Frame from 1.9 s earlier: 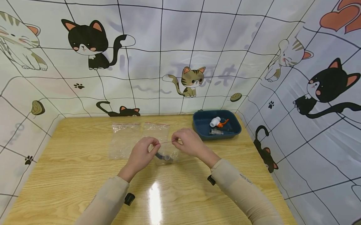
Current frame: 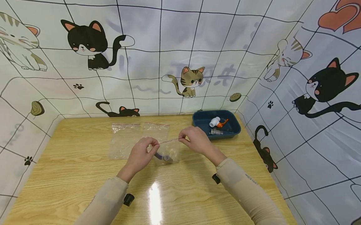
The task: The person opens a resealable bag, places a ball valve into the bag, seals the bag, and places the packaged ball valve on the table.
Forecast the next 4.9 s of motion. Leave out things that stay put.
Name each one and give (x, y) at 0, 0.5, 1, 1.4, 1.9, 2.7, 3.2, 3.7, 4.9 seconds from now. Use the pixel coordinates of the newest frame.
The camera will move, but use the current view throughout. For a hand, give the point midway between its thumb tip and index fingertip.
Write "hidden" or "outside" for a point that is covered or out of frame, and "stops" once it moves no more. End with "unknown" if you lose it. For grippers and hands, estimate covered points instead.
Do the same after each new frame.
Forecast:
clear resealable bag containing a blue-handled ball valve: (167, 153) (167, 152) (167, 153) (166, 153) (168, 151) (183, 145) (183, 144) stops
left hand: (161, 146) (162, 147) (162, 147) (161, 148) (158, 143) (153, 146) stops
right hand: (181, 141) (181, 141) (176, 151) (172, 154) (177, 151) (188, 145) (192, 146) (194, 145) (182, 145)

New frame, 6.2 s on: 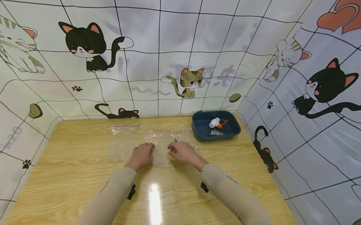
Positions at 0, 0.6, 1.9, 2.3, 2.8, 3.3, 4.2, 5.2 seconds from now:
clear resealable bag: (157, 148) (158, 157) (159, 159) (159, 161) (162, 163) (161, 164) (160, 163) (163, 160)
left hand: (154, 150) (155, 150) (155, 139) (161, 142) stops
right hand: (170, 151) (170, 152) (171, 149) (172, 139) (170, 139) (168, 142) (168, 146) (171, 145)

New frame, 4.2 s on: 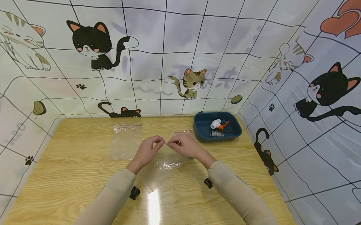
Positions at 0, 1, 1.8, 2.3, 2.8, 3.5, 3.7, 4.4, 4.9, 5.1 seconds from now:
clear resealable bag: (162, 162) (165, 160) (166, 157) stops

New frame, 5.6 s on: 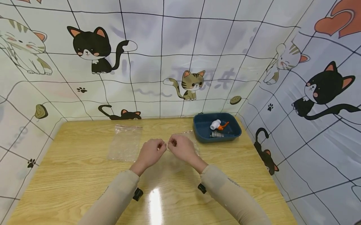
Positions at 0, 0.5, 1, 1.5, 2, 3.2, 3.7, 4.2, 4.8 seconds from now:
clear resealable bag: (168, 157) (168, 157) (167, 156) (166, 154) (165, 154) (164, 154) (166, 151) stops
left hand: (167, 148) (167, 148) (166, 145) (165, 142) (163, 141) (162, 140) (169, 146) (167, 149) (161, 151)
right hand: (171, 145) (170, 148) (172, 149) (172, 151) (173, 151) (174, 153) (172, 147) (171, 148) (181, 145)

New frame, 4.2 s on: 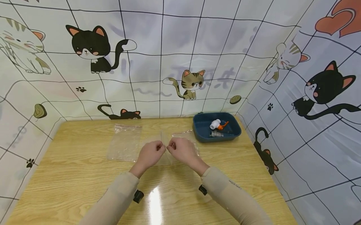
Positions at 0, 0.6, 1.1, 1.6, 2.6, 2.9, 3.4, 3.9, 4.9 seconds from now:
steel ball valve with long lever: (217, 134) (217, 134) (217, 134) (217, 134) (211, 134) (206, 134) (205, 134) (205, 134) (205, 129)
right hand: (171, 148) (180, 144) (175, 145) (189, 140) (214, 133) (207, 134) (205, 133) (205, 133) (206, 129)

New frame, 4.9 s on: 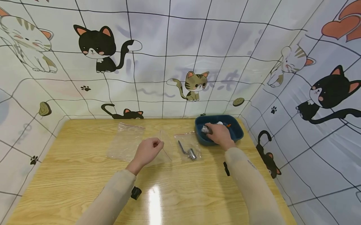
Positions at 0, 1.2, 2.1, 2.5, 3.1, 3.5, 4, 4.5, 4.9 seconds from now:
steel ball valve with long lever: (208, 130) (180, 134) (176, 132) (173, 136) (171, 142) (171, 141) (169, 147) (171, 141) (170, 146)
left hand: (164, 146) (161, 137) (162, 135) (164, 134) (163, 134) (165, 136) (165, 137) (167, 139) (167, 139)
right hand: (208, 130) (181, 135) (176, 133) (174, 136) (173, 141) (173, 141) (171, 148) (171, 142) (170, 146)

